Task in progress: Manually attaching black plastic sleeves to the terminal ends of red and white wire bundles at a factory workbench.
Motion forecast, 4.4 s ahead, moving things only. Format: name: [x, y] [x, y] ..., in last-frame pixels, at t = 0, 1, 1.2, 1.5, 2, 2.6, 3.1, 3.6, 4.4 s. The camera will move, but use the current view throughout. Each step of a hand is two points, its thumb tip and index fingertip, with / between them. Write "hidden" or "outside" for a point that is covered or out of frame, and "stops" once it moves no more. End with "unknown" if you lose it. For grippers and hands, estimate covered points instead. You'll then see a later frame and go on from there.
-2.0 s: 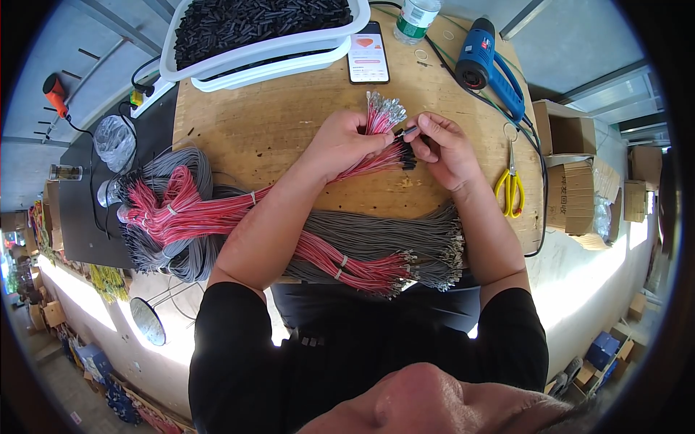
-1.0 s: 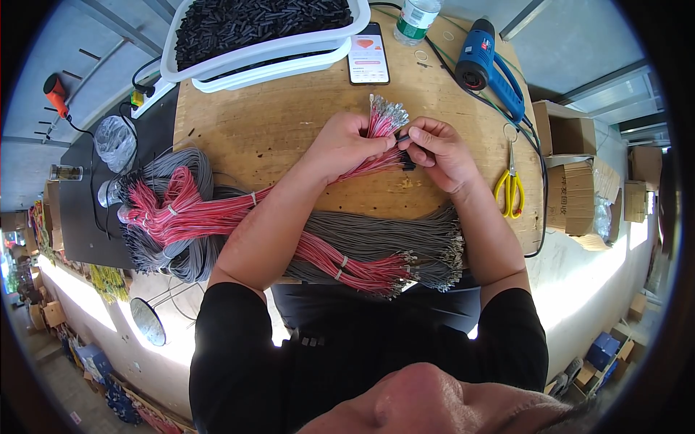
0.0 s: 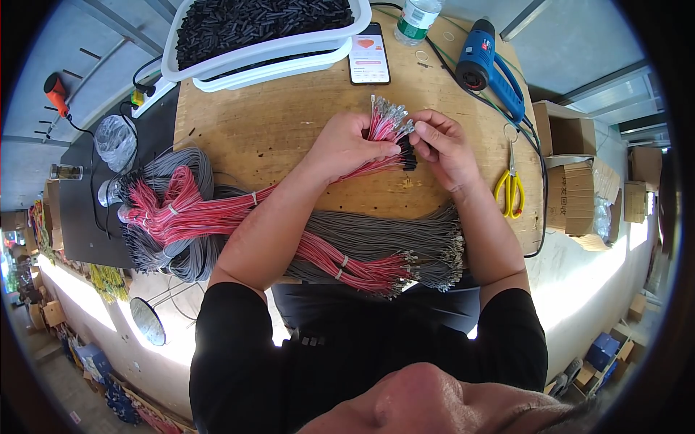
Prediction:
black plastic sleeve: hidden hidden hidden hidden [438, 115] [408, 112] [405, 120] stops
left hand: [394, 150]/[387, 142] [394, 142]/[389, 141] [393, 142]/[389, 138] [391, 141]/[388, 138] [391, 138]/[388, 135] [388, 131]/[387, 128] [384, 130]/[384, 127] [386, 134]/[384, 133] [390, 130]/[387, 132]
right hand: [420, 123]/[412, 119] [408, 134]/[402, 129] [407, 136]/[402, 132] [418, 128]/[411, 120] [443, 109]/[435, 100] [414, 115]/[410, 105] [412, 122]/[408, 113] stops

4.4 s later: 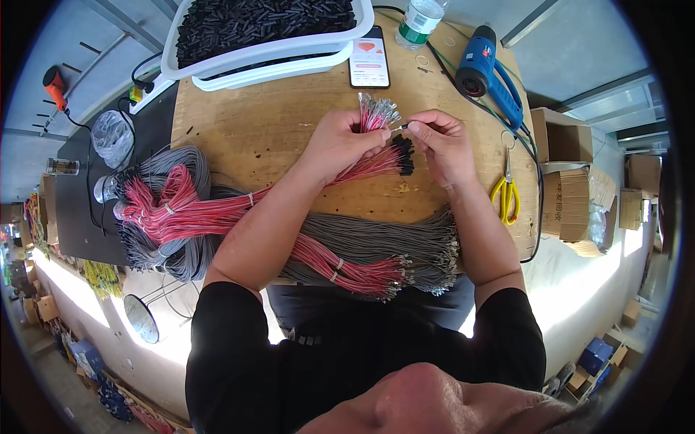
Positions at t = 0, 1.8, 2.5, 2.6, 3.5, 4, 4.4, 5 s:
black plastic sleeve: hidden hidden hidden hidden [412, 118] [405, 126] [400, 127] [400, 129]
right hand: [413, 125]/[409, 118] [414, 121]/[409, 118] [420, 125]/[412, 119] [430, 113]/[424, 103] [420, 116]/[412, 107] [413, 128]/[408, 118] [408, 132]/[408, 123] [407, 131]/[407, 124]

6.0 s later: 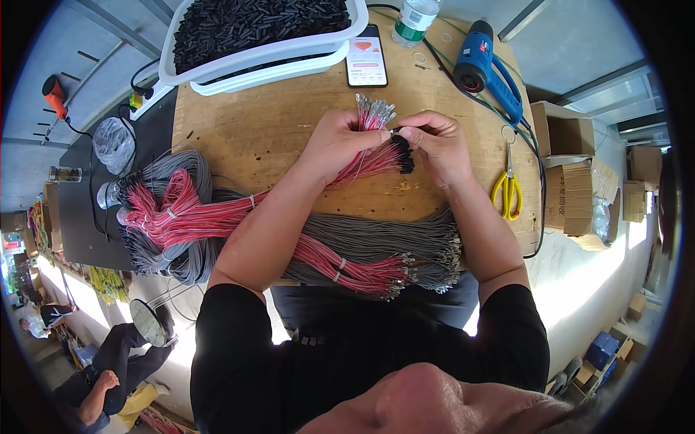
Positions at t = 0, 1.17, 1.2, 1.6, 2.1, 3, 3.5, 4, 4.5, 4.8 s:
left hand: [385, 135]/[382, 136] [387, 138]/[385, 137] [387, 138]/[385, 137] [389, 138]/[386, 138] [389, 140]/[386, 140] [392, 152]/[385, 148] [387, 140]/[385, 138] stops
right hand: [405, 132]/[402, 122] [416, 118]/[406, 121] [416, 118]/[406, 122] [415, 120]/[406, 123] [425, 113]/[418, 113] [405, 128]/[402, 121] [407, 131]/[408, 125] [400, 133]/[403, 130] [401, 132]/[404, 133] [406, 128]/[405, 127]

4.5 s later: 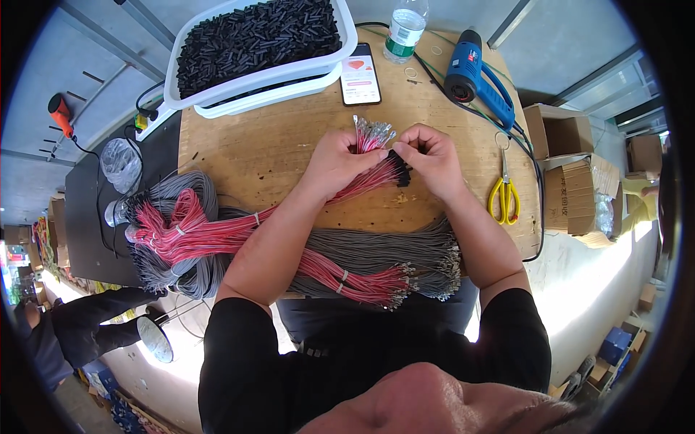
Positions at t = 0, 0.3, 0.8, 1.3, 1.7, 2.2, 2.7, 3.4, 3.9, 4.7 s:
red and white wire bundle with metal terminals: [362, 182] [362, 182] [362, 182] [361, 182] [361, 178] [344, 183] [343, 184] [344, 186] [360, 179] [363, 183]
left hand: [383, 156]/[378, 156] [382, 154]/[377, 155] [379, 147]/[377, 147] [379, 147]/[376, 150] [375, 150]/[371, 149] [366, 146]/[363, 144] [363, 145]/[361, 143] [364, 144]/[361, 142] [375, 147]/[373, 146] [378, 152]/[377, 152]
right hand: [396, 147]/[399, 147] [400, 143]/[399, 141] [423, 125]/[418, 116] [426, 119]/[422, 111] [420, 127]/[412, 114] [414, 116]/[402, 114] [409, 119]/[404, 113] [407, 122]/[401, 114] [405, 137]/[401, 130] [404, 140]/[399, 132]

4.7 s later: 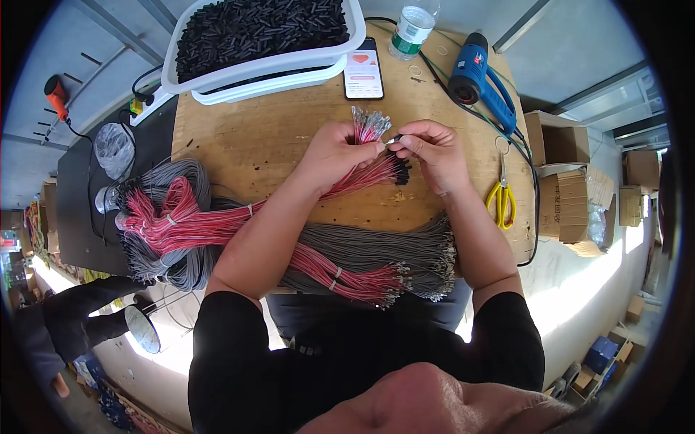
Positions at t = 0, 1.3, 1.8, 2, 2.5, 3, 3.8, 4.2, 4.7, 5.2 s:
red and white wire bundle with metal terminals: [361, 179] [360, 180] [359, 180] [360, 180] [360, 179] [363, 180] [368, 176] [371, 176] stops
handful of black plastic sleeves: hidden hidden hidden hidden hidden hidden hidden hidden [277, 17] outside
left hand: [379, 149]/[377, 149] [381, 149]/[379, 150] [382, 150]/[379, 151] [382, 151]/[379, 153] [384, 153]/[381, 153] [390, 154]/[380, 149] [393, 150]/[385, 148] stops
right hand: [406, 138]/[400, 129] [413, 129]/[403, 134] [407, 134]/[399, 138] [405, 136]/[398, 140] [420, 119]/[409, 129] [402, 101]/[402, 89] [385, 78]/[387, 60] [335, 24]/[330, 0] [276, 31]/[267, 18] outside

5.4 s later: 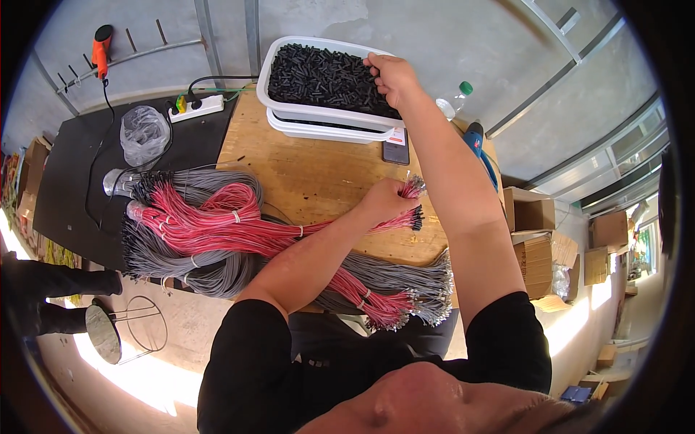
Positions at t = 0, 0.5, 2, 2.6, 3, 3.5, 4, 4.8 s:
handful of black plastic sleeves: [377, 72] [393, 74] [462, 169] [442, 200] [439, 201] [441, 202] [435, 208] [437, 202]
right hand: [370, 56]/[368, 62] [390, 54]/[382, 55] [463, 161]/[458, 155] [441, 184]/[434, 182] [427, 195]/[423, 194] [425, 199]/[426, 197] [432, 194]/[423, 192] [426, 198]/[422, 192]

